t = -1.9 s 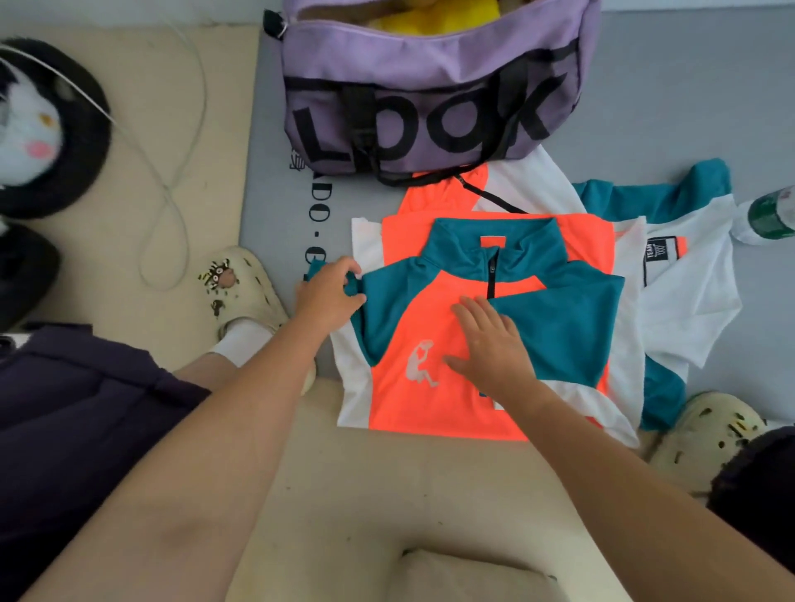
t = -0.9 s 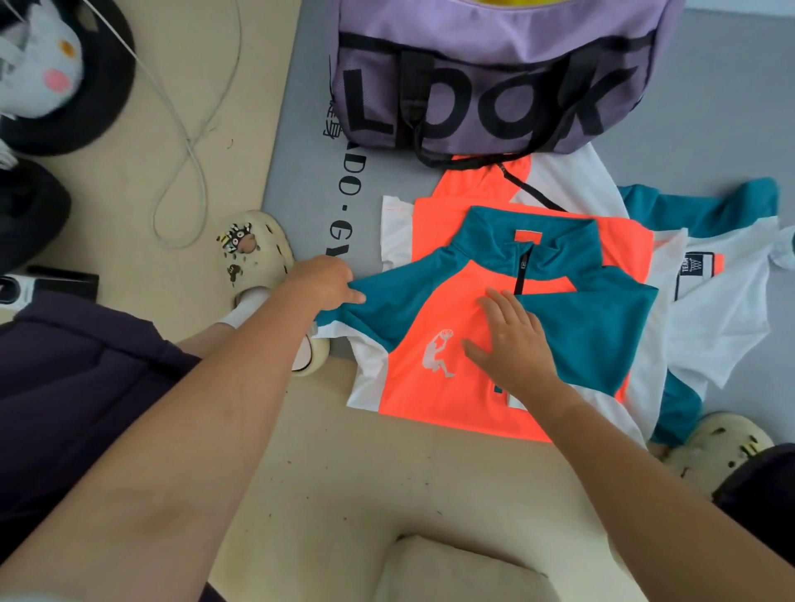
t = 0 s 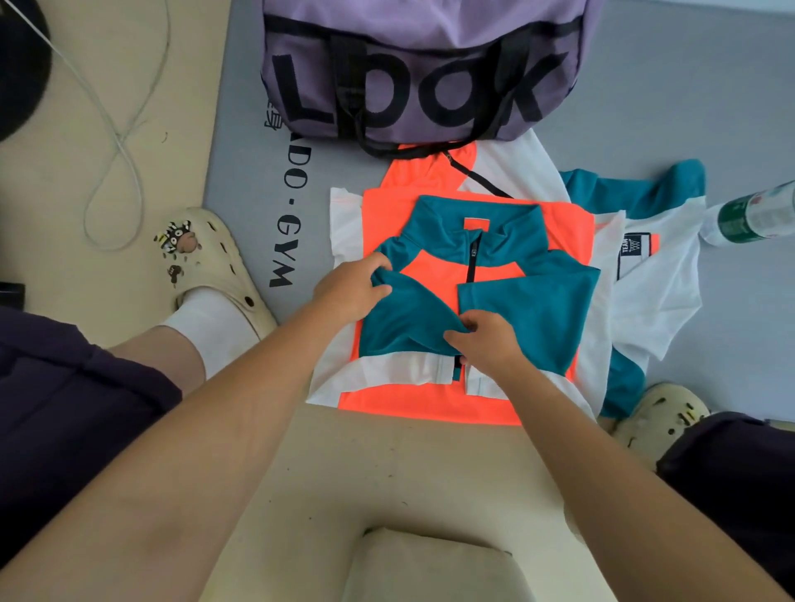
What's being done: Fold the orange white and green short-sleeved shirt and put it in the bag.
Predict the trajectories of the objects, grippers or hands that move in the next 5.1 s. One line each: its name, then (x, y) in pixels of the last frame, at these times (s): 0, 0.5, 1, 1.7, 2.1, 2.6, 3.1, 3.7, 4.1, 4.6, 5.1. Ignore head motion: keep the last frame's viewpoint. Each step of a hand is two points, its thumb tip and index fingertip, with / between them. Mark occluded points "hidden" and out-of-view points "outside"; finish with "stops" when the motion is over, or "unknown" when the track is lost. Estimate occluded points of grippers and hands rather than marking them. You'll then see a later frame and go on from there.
orange shirt with green collar and sleeves: (470, 310) (470, 309) (468, 308) (466, 308) (466, 306) (468, 305) (462, 309) (467, 311) (474, 310) (466, 307) (444, 308)
left hand: (385, 284)/(388, 271) (373, 268)/(370, 269) (369, 264)/(366, 260) (373, 262)/(365, 264) (379, 263)/(380, 251) (403, 265)/(388, 262) (478, 322)/(470, 284) (567, 376)/(566, 383) (603, 362)/(577, 354) (559, 353)/(554, 353) (528, 321)/(518, 323)
right hand: (449, 332)/(459, 338) (456, 289)/(473, 312) (462, 299)/(460, 304) (469, 313)/(480, 321) (471, 302)/(471, 305) (478, 285)/(494, 293) (562, 352)/(608, 361) (576, 408)/(577, 406) (577, 398)/(563, 386) (580, 288)/(588, 304) (512, 270)/(530, 274)

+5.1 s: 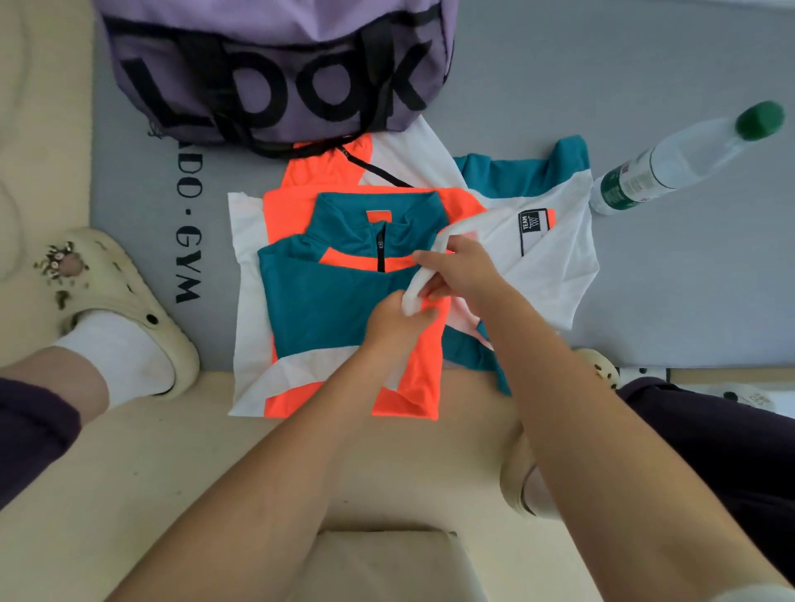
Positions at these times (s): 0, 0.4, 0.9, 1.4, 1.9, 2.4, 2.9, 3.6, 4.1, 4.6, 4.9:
orange shirt with green collar and sleeves: (354, 302) (296, 319) (299, 322) (332, 309) (402, 314) (385, 285) (381, 282) (379, 287) (381, 291) (360, 296) (311, 301)
left hand: (437, 305)/(429, 307) (255, 305)/(257, 304) (253, 317)/(246, 323) (357, 250)/(358, 231) (390, 252)/(384, 249) (363, 237)/(349, 208) (380, 291)/(383, 234) (312, 279)/(299, 255) (309, 256)/(279, 239) (281, 258)/(278, 258) (288, 205)/(253, 207)
right hand: (415, 257)/(431, 259) (245, 260)/(261, 261) (337, 302)/(354, 313) (366, 306)/(377, 297) (431, 271)/(456, 267) (489, 219)/(509, 230) (478, 246)/(493, 262) (425, 263)/(443, 246) (379, 241)/(393, 228) (373, 247)/(387, 239) (354, 300)/(373, 308)

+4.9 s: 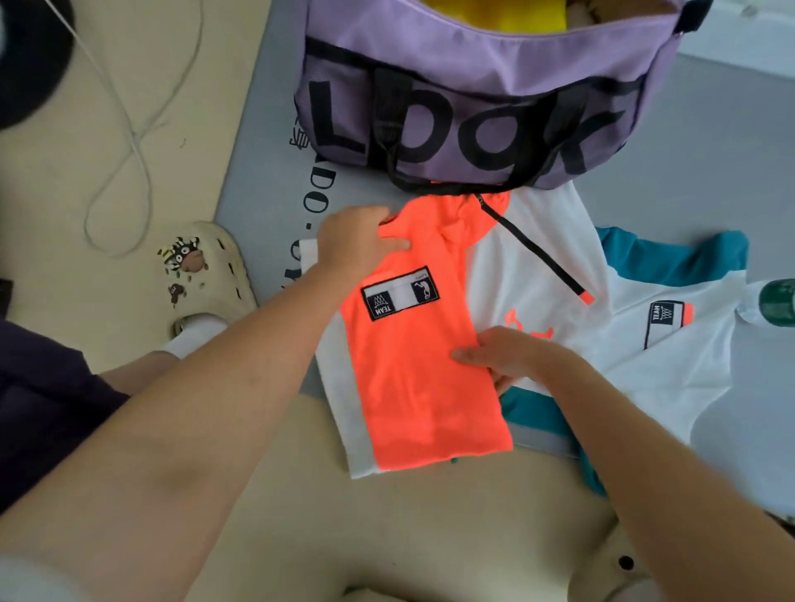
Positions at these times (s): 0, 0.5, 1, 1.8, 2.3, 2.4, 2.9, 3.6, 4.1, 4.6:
orange shirt with green collar and sleeves: (407, 345) (408, 334) (409, 336) (394, 311) (392, 307) (391, 305) (418, 312) (451, 315) (523, 93) outside
left hand: (409, 242)/(374, 238) (357, 316)/(319, 319) (384, 337)/(366, 338) (337, 303)/(310, 260) (340, 317)/(348, 297) (330, 311)/(342, 303) (331, 282)/(340, 278) (417, 303)/(406, 310) (456, 63)/(448, 37) outside
right hand: (452, 355)/(466, 365) (443, 300)/(470, 310) (458, 305)/(485, 324) (465, 299)/(479, 272) (461, 317)/(448, 279) (458, 303)/(458, 274) (487, 254)/(492, 254) (496, 293)/(509, 331) (624, 71)/(604, 82) outside

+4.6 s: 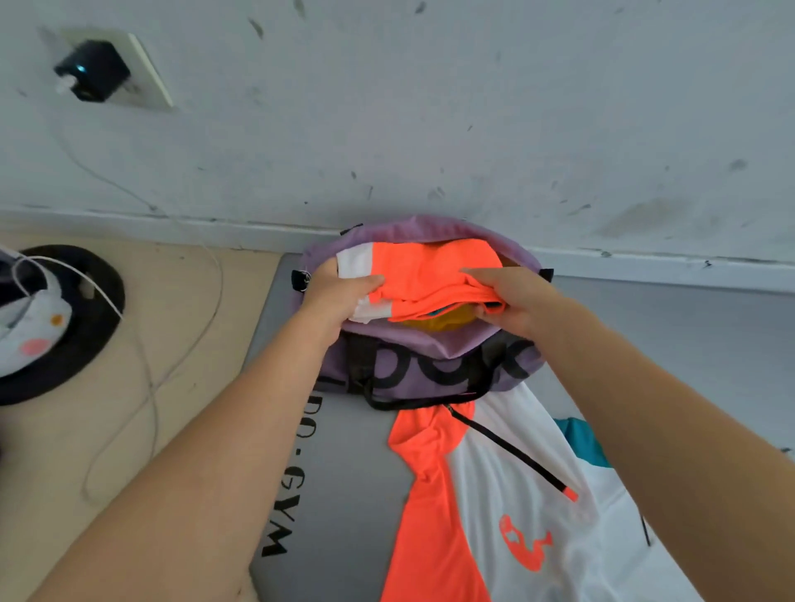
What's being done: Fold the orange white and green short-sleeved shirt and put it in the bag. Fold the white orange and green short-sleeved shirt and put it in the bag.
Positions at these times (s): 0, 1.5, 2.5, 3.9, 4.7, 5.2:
white shirt with orange collar and sleeves: (547, 521) (569, 555) hidden hidden hidden hidden
left hand: (383, 279)/(369, 267) (483, 504)/(463, 526) unknown
right hand: (458, 274)/(466, 271) (542, 586)/(556, 582) unknown

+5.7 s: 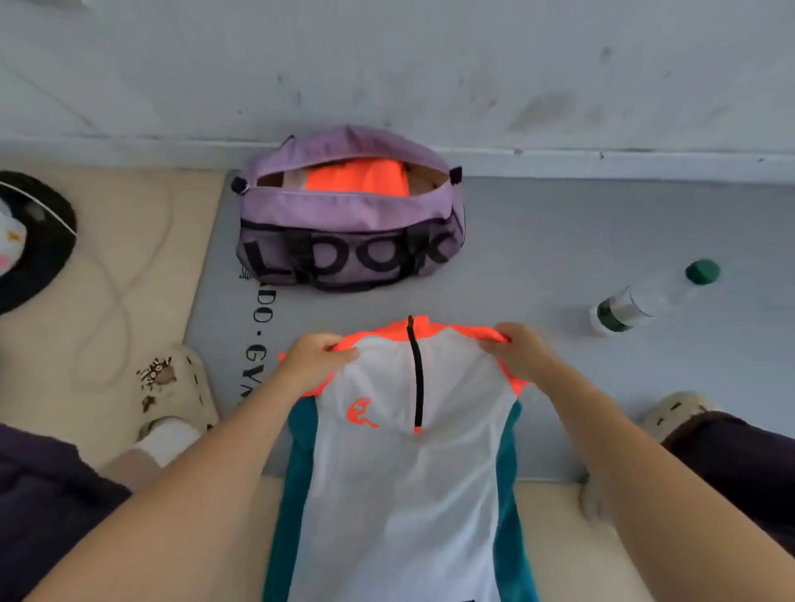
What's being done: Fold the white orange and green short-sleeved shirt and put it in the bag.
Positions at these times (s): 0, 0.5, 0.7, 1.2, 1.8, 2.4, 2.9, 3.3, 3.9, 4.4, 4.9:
white shirt with orange collar and sleeves: (407, 478) (407, 440) (407, 433) (404, 433) (398, 427) (399, 434) (397, 434) (394, 410) (402, 399) (412, 436) (417, 435)
left hand: (355, 353)/(339, 366) (392, 363)/(395, 330) (410, 406)/(412, 366) (315, 367)/(288, 354) (249, 323)/(226, 316) (296, 395)/(291, 406) (282, 397)/(281, 404) (274, 380)/(274, 361) (276, 337)/(279, 347) (293, 348)/(293, 354) (359, 352)/(353, 345)
right hand: (485, 344)/(495, 352) (483, 347)/(499, 332) (533, 331)/(532, 328) (395, 390)/(403, 348) (365, 414)/(377, 350) (499, 383)/(522, 390) (508, 382)/(516, 386) (513, 367)/(509, 350) (522, 330)/(523, 337) (531, 348)/(531, 351) (466, 361)/(473, 342)

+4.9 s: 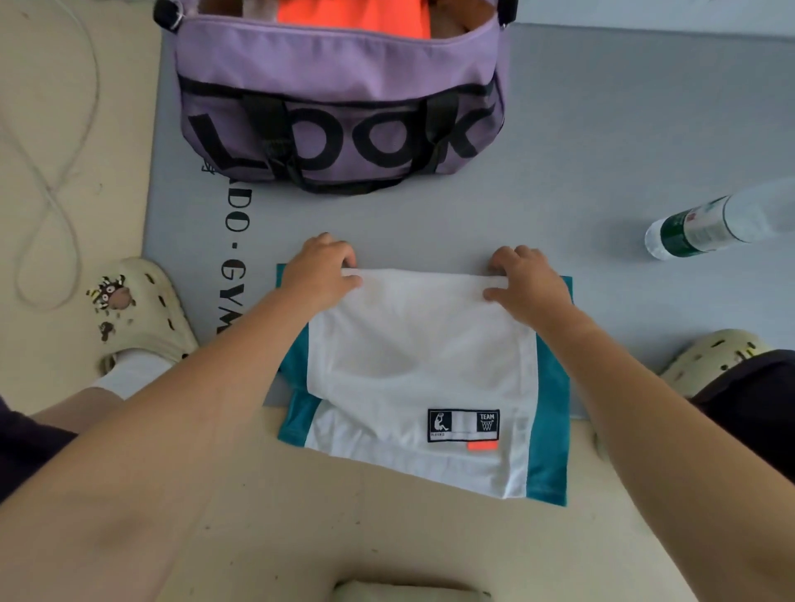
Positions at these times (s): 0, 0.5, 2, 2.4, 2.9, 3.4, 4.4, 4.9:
white shirt with orange collar and sleeves: (425, 370) (423, 379) (422, 337) (420, 329) (421, 325) (419, 321) (417, 320) (415, 296)
left hand: (359, 274)/(351, 264) (349, 291)/(330, 291) (367, 340)/(365, 301) (299, 297)/(259, 270) (330, 247)/(304, 228) (355, 242)/(346, 251) (365, 248)/(343, 216) (390, 254)/(390, 212)
right hand: (487, 289)/(498, 265) (511, 310)/(529, 304) (485, 343)/(491, 307) (524, 301)/(565, 278) (504, 259)/(534, 239) (485, 261)/(499, 266) (479, 250)/(503, 209) (519, 232)/(556, 200)

